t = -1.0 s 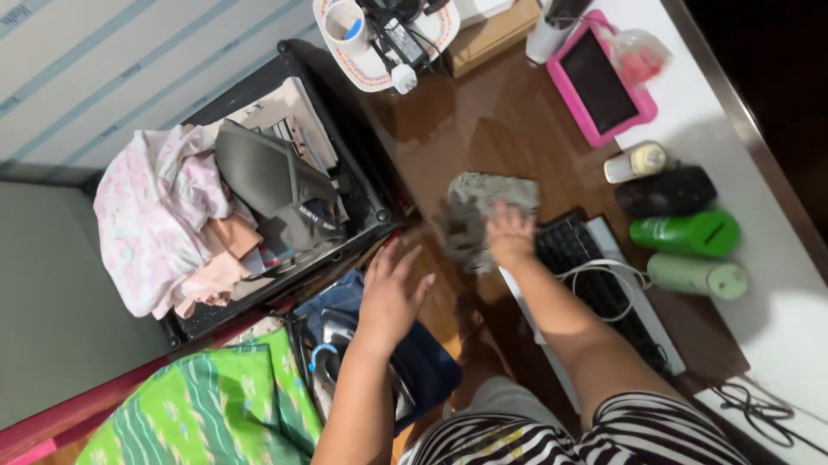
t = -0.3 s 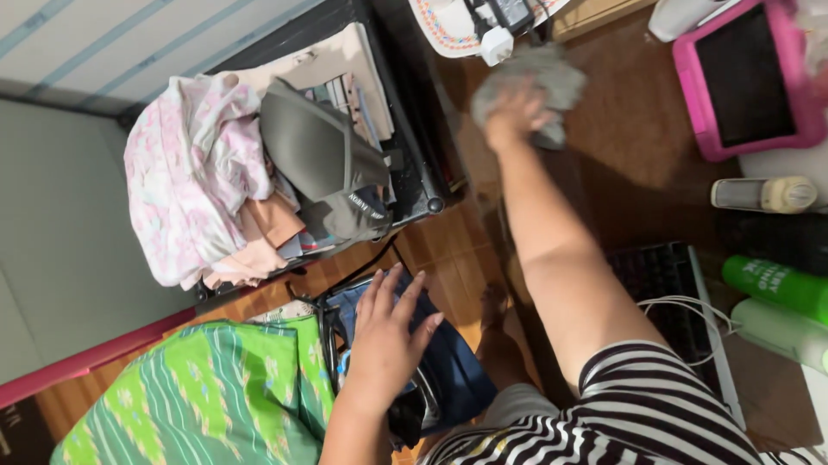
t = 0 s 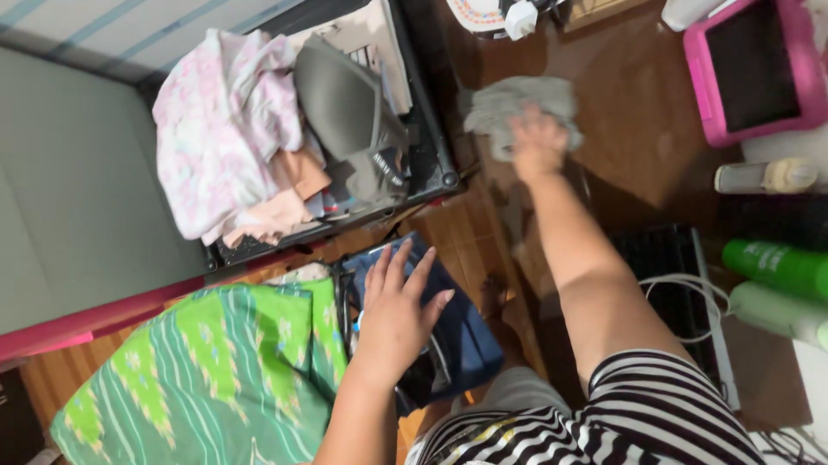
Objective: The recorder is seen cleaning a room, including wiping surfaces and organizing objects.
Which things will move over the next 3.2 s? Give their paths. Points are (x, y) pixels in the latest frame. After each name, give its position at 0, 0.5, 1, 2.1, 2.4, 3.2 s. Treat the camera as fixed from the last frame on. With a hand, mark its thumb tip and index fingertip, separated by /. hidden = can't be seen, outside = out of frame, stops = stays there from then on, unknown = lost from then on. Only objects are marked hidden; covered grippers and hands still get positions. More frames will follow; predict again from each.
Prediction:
gray cleaning cloth: (520, 114) (516, 255) (564, 423) (535, 464) (525, 437) outside
left hand: (449, 295)/(430, 250) (463, 427)/(460, 387) outside outside outside outside
right hand: (511, 147)/(507, 119) (494, 281)/(504, 255) (536, 429)/(557, 410) (557, 450)/(581, 441) (545, 412)/(560, 402) outside

